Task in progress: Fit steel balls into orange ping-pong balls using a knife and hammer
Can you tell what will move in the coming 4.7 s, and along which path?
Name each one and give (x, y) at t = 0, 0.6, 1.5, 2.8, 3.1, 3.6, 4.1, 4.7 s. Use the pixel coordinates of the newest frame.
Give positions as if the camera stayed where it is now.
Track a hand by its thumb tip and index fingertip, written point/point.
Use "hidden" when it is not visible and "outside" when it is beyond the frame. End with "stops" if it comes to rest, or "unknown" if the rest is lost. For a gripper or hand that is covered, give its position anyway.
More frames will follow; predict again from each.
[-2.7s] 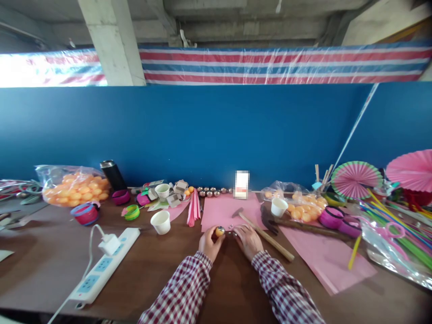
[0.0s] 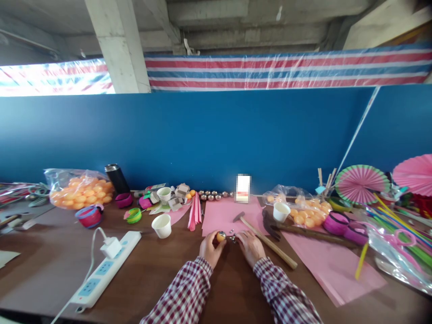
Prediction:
orange ball with shiny steel cap: (221, 237) (221, 236) (221, 236) (221, 222) (225, 224) stops
left hand: (224, 241)/(221, 232) (224, 241)/(221, 232) (224, 240)/(221, 231) (225, 226)/(222, 218) (225, 226)/(225, 220) (225, 227)/(224, 218) (227, 228)/(227, 219) (228, 228)/(228, 219)
right hand: (241, 238)/(235, 238) (239, 237)/(235, 237) (239, 238)/(238, 240) (235, 226)/(234, 227) (235, 227)/(233, 227) (234, 229)/(233, 231) stops

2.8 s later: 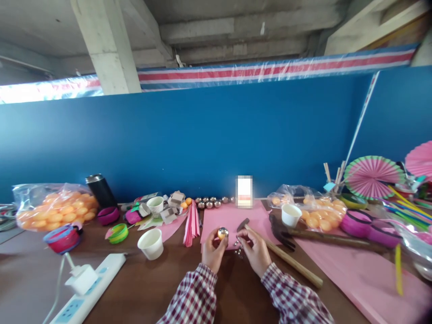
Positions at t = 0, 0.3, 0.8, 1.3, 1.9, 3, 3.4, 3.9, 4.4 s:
orange ball with shiny steel cap: (223, 233) (227, 235) (230, 236) stops
right hand: (240, 237)/(238, 238) (240, 238)/(237, 239) (238, 240)/(237, 243) (238, 241)/(236, 244) (238, 242)/(235, 243) (237, 243)/(236, 247) stops

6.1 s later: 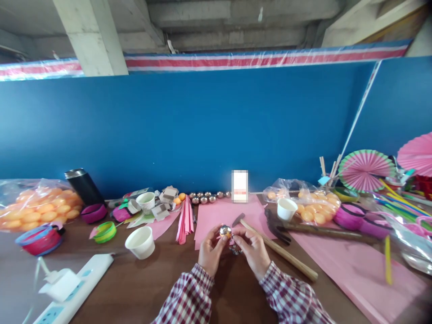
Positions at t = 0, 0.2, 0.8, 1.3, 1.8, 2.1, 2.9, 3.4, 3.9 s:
right hand: (235, 235)/(233, 234) (233, 237)/(233, 237) (233, 238)/(232, 243) (233, 239)/(232, 243) (233, 240)/(233, 242) (234, 241)/(233, 232) (234, 243)/(230, 233) (234, 238)/(231, 233) (238, 234)/(234, 229)

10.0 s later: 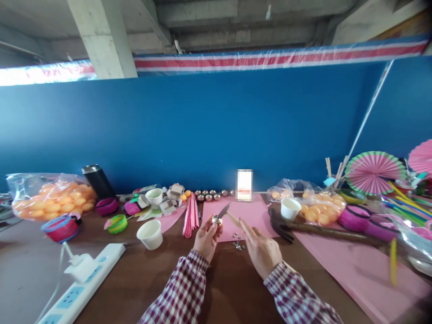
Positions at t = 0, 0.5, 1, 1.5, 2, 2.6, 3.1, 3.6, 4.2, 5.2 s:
orange ball with shiny steel cap: (217, 221) (216, 223) (214, 222) (215, 223) (215, 222) (215, 222) (216, 223) (216, 222) (221, 229) (201, 253)
small hammer with light wooden handle: (256, 238) (256, 237) (254, 238) (253, 239) (253, 239) (272, 237) (272, 238) stops
left hand: (216, 224)/(214, 216) (217, 225)/(214, 215) (219, 226)/(215, 217) (217, 224)/(217, 219) (215, 223)/(216, 223) (215, 224)/(214, 223) (216, 224)/(215, 222) (216, 224)/(216, 222) (223, 232)/(220, 225) (196, 250)/(206, 250)
right hand: (247, 235)/(242, 217) (248, 234)/(244, 216) (246, 236)/(241, 219) (247, 235)/(241, 218) (244, 236)/(239, 219) (264, 229)/(256, 221) (255, 228)/(246, 219) (238, 238)/(230, 239) (252, 234)/(243, 230) (288, 229)/(266, 224)

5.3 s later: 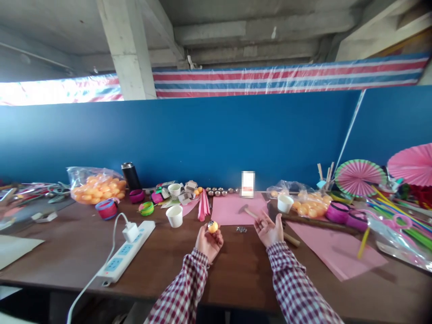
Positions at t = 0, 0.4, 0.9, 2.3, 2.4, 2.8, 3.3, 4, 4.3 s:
orange ball with shiny steel cap: (213, 227) (209, 228) (230, 215) (236, 215) stops
left hand: (209, 224)/(217, 226) (206, 224)/(215, 229) (229, 209)/(232, 213) (236, 216)/(234, 211) (237, 218)/(235, 212) (239, 220)/(236, 210) (241, 222)/(240, 211) stops
right hand: (278, 214)/(262, 212) (255, 213)/(252, 213) (246, 226)/(242, 226) (247, 215)/(246, 215) (247, 215)/(247, 217) (246, 217)/(245, 218) (245, 216)/(244, 220) stops

